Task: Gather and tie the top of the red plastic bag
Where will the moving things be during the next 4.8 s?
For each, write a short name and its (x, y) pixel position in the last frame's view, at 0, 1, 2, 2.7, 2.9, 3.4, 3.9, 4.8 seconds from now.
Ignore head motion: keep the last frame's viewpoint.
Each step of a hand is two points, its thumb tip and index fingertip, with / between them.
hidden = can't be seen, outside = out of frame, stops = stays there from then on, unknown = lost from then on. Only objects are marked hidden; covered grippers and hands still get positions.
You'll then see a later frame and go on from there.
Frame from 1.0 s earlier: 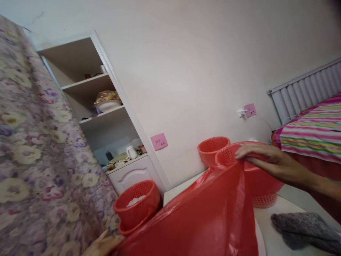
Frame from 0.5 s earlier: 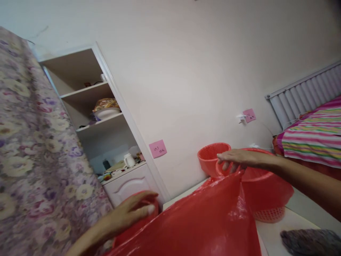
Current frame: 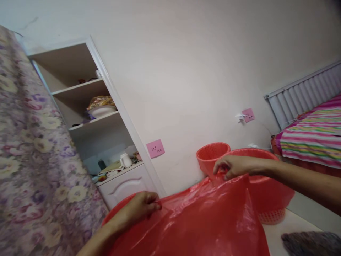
red plastic bag: (205, 222) (198, 224) (191, 225) (194, 224) (196, 228) (200, 226) (211, 225) (205, 241)
left hand: (161, 210)/(156, 214) outside/(139, 245) (157, 239)/(161, 211) (146, 226)/(149, 202) (151, 236)/(156, 201) (169, 212)/(169, 215) (176, 245)/(174, 215) (199, 208)/(195, 197)
right hand: (228, 181)/(216, 177) (228, 195)/(217, 185) (219, 209)/(205, 180) (221, 199)/(221, 187) (220, 197)/(219, 187) (214, 205)/(210, 199) (211, 185)/(209, 185) (197, 201)/(189, 198)

